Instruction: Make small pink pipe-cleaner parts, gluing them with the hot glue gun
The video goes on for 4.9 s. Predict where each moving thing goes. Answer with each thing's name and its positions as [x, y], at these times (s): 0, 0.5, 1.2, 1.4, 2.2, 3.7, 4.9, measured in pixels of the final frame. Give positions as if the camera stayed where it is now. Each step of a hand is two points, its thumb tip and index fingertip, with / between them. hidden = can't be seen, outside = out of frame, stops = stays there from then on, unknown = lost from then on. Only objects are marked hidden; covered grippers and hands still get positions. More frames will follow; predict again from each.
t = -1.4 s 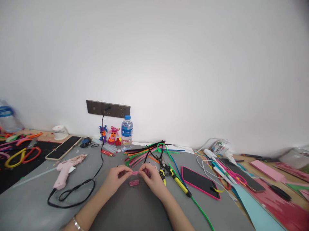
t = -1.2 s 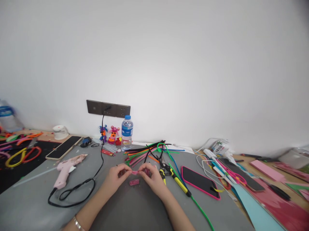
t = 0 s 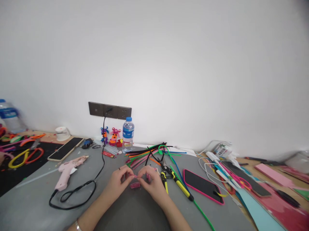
left hand: [133, 175]/[133, 178] [133, 174]/[132, 178] [133, 175]/[133, 179] [133, 176]/[133, 180] [133, 178]/[133, 182] [130, 175]/[134, 179] [131, 181]/[133, 185]

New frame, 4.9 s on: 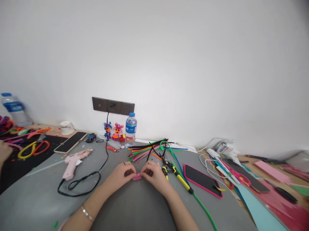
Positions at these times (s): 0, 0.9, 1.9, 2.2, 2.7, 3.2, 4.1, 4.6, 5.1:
right hand: [141, 173]/[141, 175] [140, 175]/[138, 168] [139, 179]/[139, 176] [139, 180]/[139, 174] [138, 179]/[140, 177] [139, 180]/[139, 178] [142, 179]/[140, 179] [142, 179]/[140, 178] [142, 176]/[140, 174]

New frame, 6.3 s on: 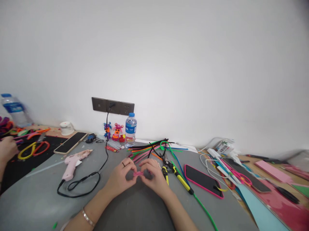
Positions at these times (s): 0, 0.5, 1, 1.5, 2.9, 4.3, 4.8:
right hand: [142, 174]/[141, 174] [142, 175]/[141, 175] [142, 175]/[141, 175] [142, 175]/[141, 176] [145, 168]/[142, 171] [141, 171]/[142, 166] [140, 174]/[140, 172]

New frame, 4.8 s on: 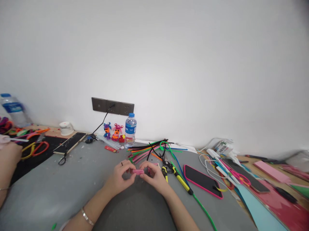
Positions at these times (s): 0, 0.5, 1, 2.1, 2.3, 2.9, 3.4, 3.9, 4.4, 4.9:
left hand: [133, 172]/[135, 174] [135, 173]/[137, 173] [135, 172]/[137, 171] [135, 170]/[137, 168] [136, 170]/[137, 168] [136, 170]/[137, 169] stops
right hand: [140, 174]/[140, 172] [140, 173]/[140, 172] [140, 174]/[141, 173] [140, 173]/[142, 173] [140, 173]/[142, 173] [140, 173]/[143, 174] [140, 174]/[144, 174] stops

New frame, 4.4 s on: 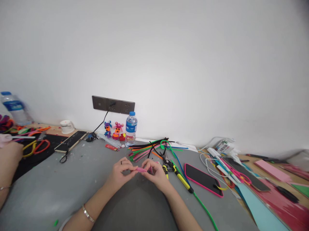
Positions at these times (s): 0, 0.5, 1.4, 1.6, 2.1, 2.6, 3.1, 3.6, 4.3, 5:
right hand: [141, 172]/[146, 174] [141, 172]/[146, 174] [142, 170]/[142, 168] stops

